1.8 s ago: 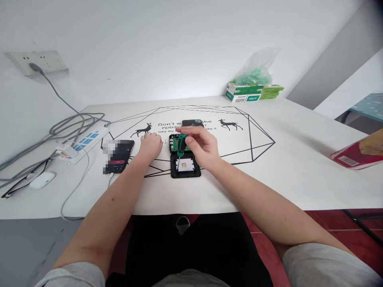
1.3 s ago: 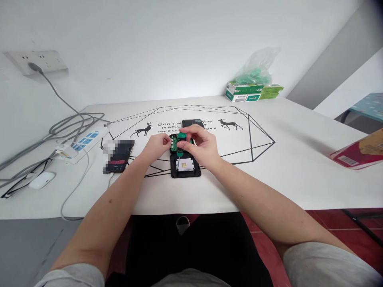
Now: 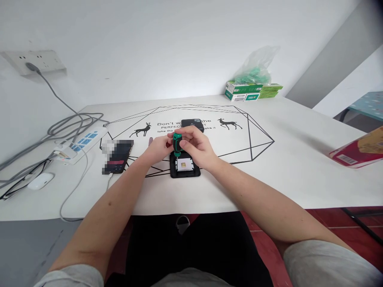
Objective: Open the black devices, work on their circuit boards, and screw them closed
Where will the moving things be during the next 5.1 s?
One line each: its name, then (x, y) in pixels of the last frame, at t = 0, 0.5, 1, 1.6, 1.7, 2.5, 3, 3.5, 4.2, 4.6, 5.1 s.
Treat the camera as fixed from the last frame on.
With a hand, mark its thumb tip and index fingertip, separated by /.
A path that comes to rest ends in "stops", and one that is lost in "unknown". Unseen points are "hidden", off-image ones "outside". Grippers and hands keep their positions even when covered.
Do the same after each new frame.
green and black screwdriver: (177, 147) (177, 147) (202, 122) (196, 128) (196, 131) (197, 139) (199, 137) (195, 140) stops
left hand: (174, 147)/(173, 149) (175, 147)/(172, 148) (180, 153)/(179, 145) (187, 158)/(187, 154) (188, 159)/(188, 157) (189, 162)/(190, 165) (169, 146)/(174, 146) (160, 144)/(163, 142) (167, 144)/(171, 143) (165, 148)/(166, 141) (166, 149)/(166, 141)
right hand: (180, 143)/(175, 135) (178, 145)/(174, 134) (203, 116)/(208, 104) (193, 127)/(198, 114) (189, 132)/(195, 118) (190, 135)/(196, 129) (187, 132)/(200, 127) (201, 126)/(193, 127) (201, 126)/(192, 127) (193, 129)/(196, 126) (201, 128)/(192, 127)

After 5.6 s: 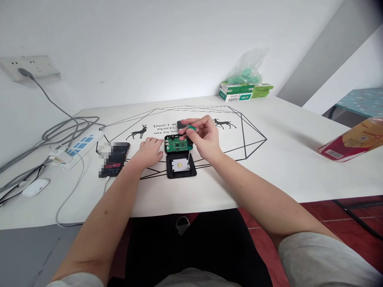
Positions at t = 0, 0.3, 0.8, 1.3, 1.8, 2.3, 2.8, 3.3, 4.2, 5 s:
green and black screwdriver: (190, 140) (190, 141) (188, 141) (194, 138) (187, 139) (202, 135) (207, 136) stops
black device cover with label: (181, 165) (181, 165) (181, 165) (181, 165) (182, 166) (176, 146) (159, 130) (175, 138) (180, 149) (181, 150)
black device base with green circuit board: (178, 143) (178, 143) (178, 143) (178, 143) (178, 143) (181, 145) (178, 151) (181, 152) (181, 155) (181, 156)
left hand: (161, 151)/(163, 141) (160, 151)/(163, 141) (160, 150)/(164, 140) (175, 156)/(178, 154) (183, 171)/(178, 168) (176, 146)/(173, 141) (163, 131)/(158, 130) (179, 147)/(173, 135) (173, 160)/(172, 137) (173, 159)/(172, 144)
right hand: (187, 130)/(193, 128) (188, 130)/(191, 129) (187, 130)/(185, 128) (183, 133)/(193, 132) (185, 131)/(183, 127) (198, 136)/(199, 133) (185, 160)/(190, 160) (180, 158)/(171, 129) (184, 160)/(176, 143) (183, 159)/(177, 141)

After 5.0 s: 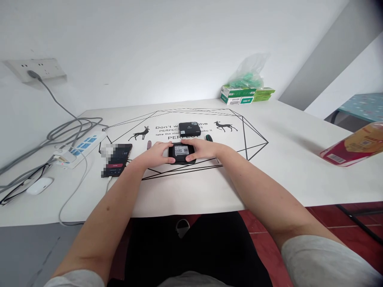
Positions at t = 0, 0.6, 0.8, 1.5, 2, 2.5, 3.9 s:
green and black screwdriver: (209, 139) (209, 139) (195, 128) (196, 126) (183, 136) (193, 133) (190, 133)
left hand: (174, 160)/(173, 146) (175, 161)/(174, 147) (169, 153)/(169, 140) (158, 147)/(161, 147) (159, 147)/(159, 145) (166, 147)/(171, 143) (160, 143)/(166, 142)
right hand: (184, 161)/(178, 143) (184, 161)/(179, 142) (188, 144)/(188, 134) (197, 126)/(202, 122) (185, 137)/(185, 133) (196, 131)/(197, 128) (193, 133)/(192, 129)

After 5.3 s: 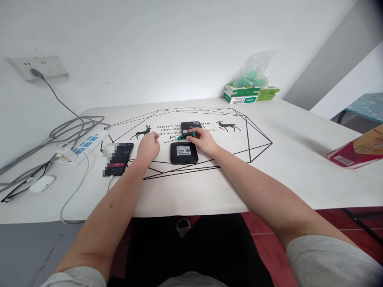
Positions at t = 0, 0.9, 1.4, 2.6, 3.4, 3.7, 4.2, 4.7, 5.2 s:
green and black screwdriver: (184, 136) (206, 129) (205, 129) (202, 125) (196, 128) stops
left hand: (156, 140)/(160, 138) (187, 165)/(187, 144) (185, 167)/(186, 146) (189, 169)/(186, 143) (180, 171)/(169, 145) stops
right hand: (186, 138)/(187, 134) (207, 123)/(210, 123) (208, 124)/(209, 123) (202, 122)/(205, 112) (195, 124)/(193, 115) (195, 124)/(196, 117) (195, 124)/(193, 118) (200, 121)/(194, 115) (189, 124)/(192, 119)

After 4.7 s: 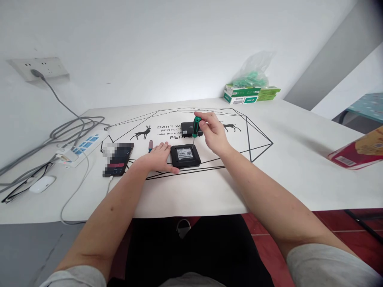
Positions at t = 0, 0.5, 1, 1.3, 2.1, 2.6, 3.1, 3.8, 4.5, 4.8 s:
green and black screwdriver: (196, 128) (195, 128) (196, 128) (194, 128) (193, 128) (177, 124) (177, 128) stops
right hand: (200, 121)/(193, 115) (189, 124)/(191, 119) (188, 124)/(193, 118) (194, 121)/(192, 117) (189, 126)/(191, 116) (174, 122)/(175, 111) (171, 127)/(172, 117) (176, 120)/(179, 117) (173, 121)/(171, 115) (173, 119)/(176, 117)

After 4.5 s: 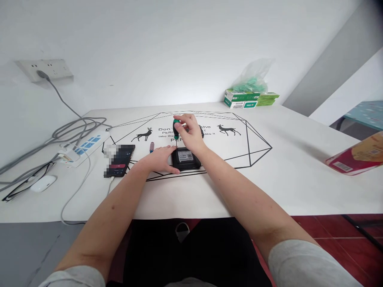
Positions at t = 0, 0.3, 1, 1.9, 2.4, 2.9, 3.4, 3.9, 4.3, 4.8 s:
green and black screwdriver: (177, 131) (178, 131) (177, 131) (178, 132) (177, 132) (175, 131) (177, 137) (177, 140) (178, 141) (176, 143)
right hand: (175, 123)/(173, 118) (175, 122)/(178, 120) (178, 122)/(174, 119) (173, 125)/(175, 122) (175, 124)/(174, 120) (171, 130)/(172, 120) (173, 138)/(174, 126) (173, 140)/(173, 130) (172, 141)/(172, 131) (178, 136)/(171, 133)

